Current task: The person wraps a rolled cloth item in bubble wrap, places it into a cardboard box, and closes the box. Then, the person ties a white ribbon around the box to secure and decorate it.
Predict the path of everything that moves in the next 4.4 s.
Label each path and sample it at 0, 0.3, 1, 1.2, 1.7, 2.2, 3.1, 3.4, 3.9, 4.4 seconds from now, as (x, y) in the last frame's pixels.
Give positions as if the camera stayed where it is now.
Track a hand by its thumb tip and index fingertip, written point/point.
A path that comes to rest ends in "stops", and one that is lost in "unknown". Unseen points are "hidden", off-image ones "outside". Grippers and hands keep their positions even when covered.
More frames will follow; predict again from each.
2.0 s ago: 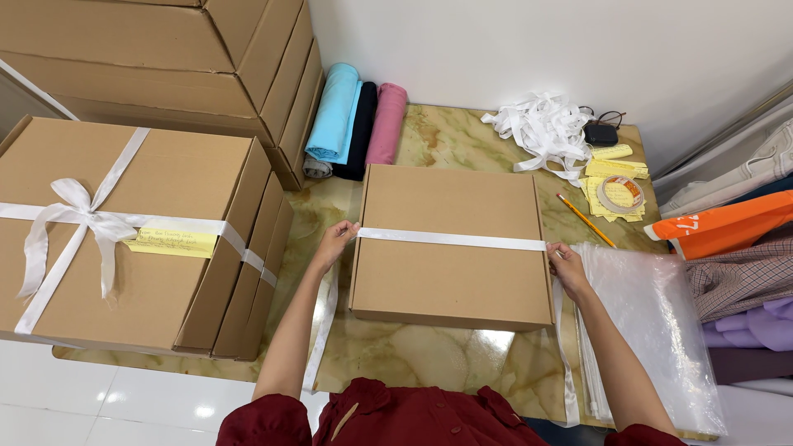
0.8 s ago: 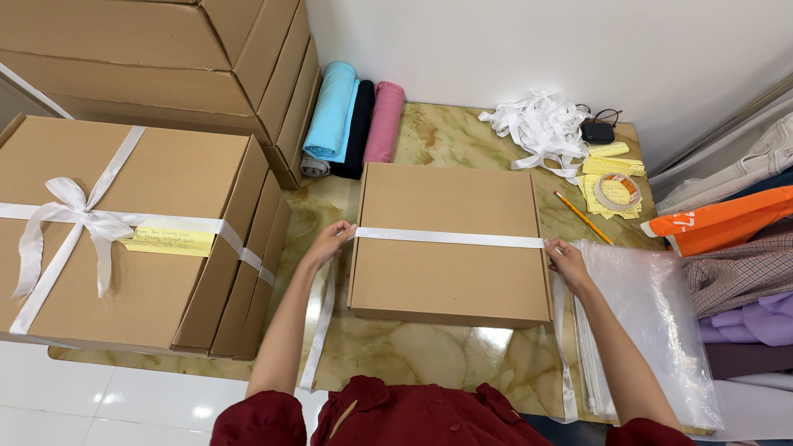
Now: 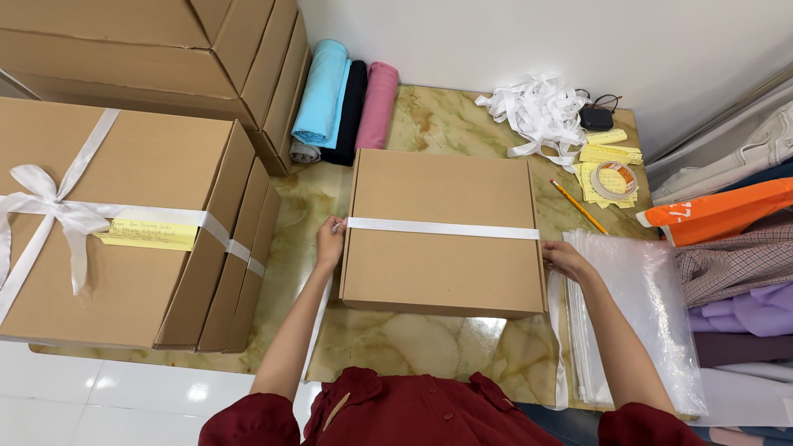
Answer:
plain brown cardboard box: (444, 232) (445, 232) (449, 217) (454, 205) (455, 185) (459, 167) (454, 159) (458, 153) stops
long white ribbon: (442, 228) (445, 228) (444, 183) (443, 172) (533, 263) (539, 258) (522, 241) (522, 235) (503, 223) (505, 222)
left hand: (346, 218)/(348, 223) (347, 221)/(347, 226) (341, 219)/(345, 210) (340, 213)/(346, 206) (333, 194)/(341, 194) (331, 195)/(333, 204) (357, 192)/(365, 192) (366, 189)/(372, 188) (405, 195)/(407, 191) (403, 192)/(406, 188)
right hand: (533, 251)/(532, 253) (529, 251)/(529, 251) (550, 229)/(541, 229) (541, 223)/(532, 222) (547, 213)/(540, 210) (558, 200)/(554, 204) (547, 193)/(539, 194) (542, 192)/(538, 193) (529, 191)/(521, 189) (532, 185)/(524, 205)

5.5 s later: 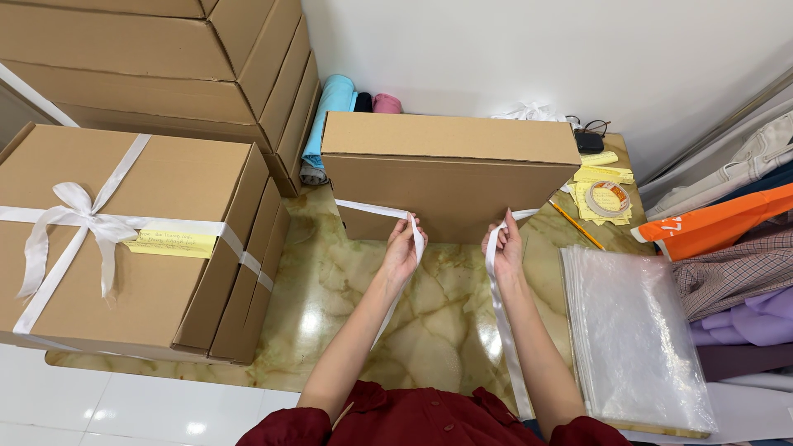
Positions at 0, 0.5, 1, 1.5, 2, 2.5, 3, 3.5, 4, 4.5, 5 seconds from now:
long white ribbon: (492, 244) (491, 240) (474, 234) (453, 230) (449, 223) (444, 230) (442, 230) (444, 226) stops
left hand: (411, 216)/(414, 213) (413, 216)/(416, 212) (413, 214)/(416, 210) (446, 216)/(449, 213) (449, 211)/(456, 218) (449, 219)/(455, 226) (447, 220)/(454, 222) (450, 217)/(456, 223) stops
right hand: (506, 213)/(509, 228) (505, 209)/(507, 233) (471, 211)/(479, 225) (458, 209)/(458, 223) (450, 204)/(447, 217) (450, 212)/(449, 235) (456, 211)/(446, 236) (457, 209)/(447, 233) (460, 208)/(452, 225) (469, 209)/(466, 212) (452, 209)/(450, 217)

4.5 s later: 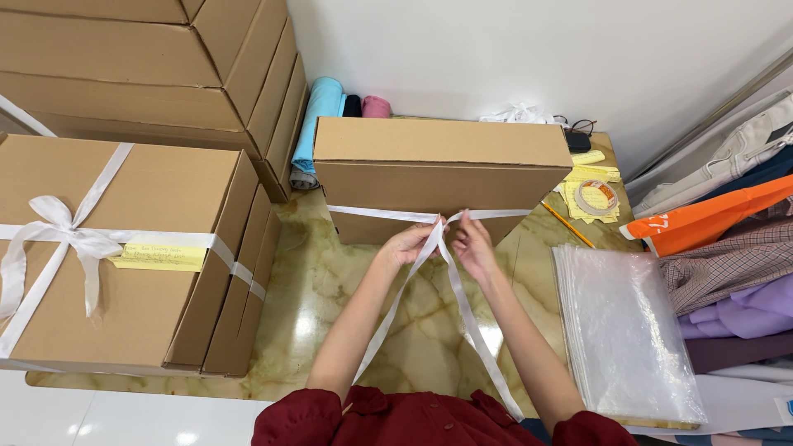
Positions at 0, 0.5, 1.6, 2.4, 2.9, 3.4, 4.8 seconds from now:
left hand: (443, 219)/(448, 222) (447, 216)/(452, 219) (451, 214)/(449, 217) (447, 220)/(438, 221) (438, 220)/(431, 223) (438, 222)/(433, 224) (343, 242)/(337, 244)
right hand: (464, 210)/(461, 212) (447, 210)/(446, 218) (436, 211)/(446, 215) (633, 380)/(643, 361) (548, 329)/(550, 313) (448, 251)/(452, 237) (434, 211)/(434, 217)

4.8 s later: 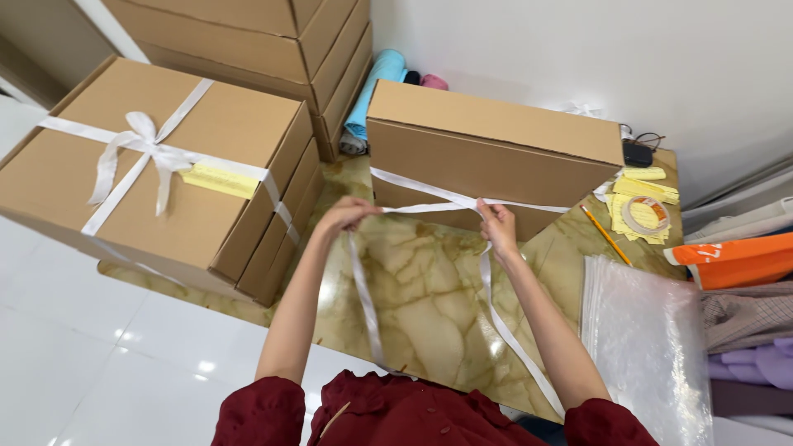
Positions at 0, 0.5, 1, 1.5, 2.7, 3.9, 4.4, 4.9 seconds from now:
left hand: (383, 211)/(376, 213) (414, 203)/(414, 203) (474, 201)/(475, 206) (457, 196)/(463, 203) (497, 159)/(501, 184) (549, 126)/(545, 133) (529, 135)/(528, 129) (519, 125)/(517, 115)
right hand: (477, 199)/(476, 205) (479, 201)/(478, 206) (491, 198)/(488, 205) (499, 197)/(492, 208) (475, 209)/(466, 215) (465, 225)/(467, 229) (466, 230)/(465, 229) (463, 240)/(462, 235)

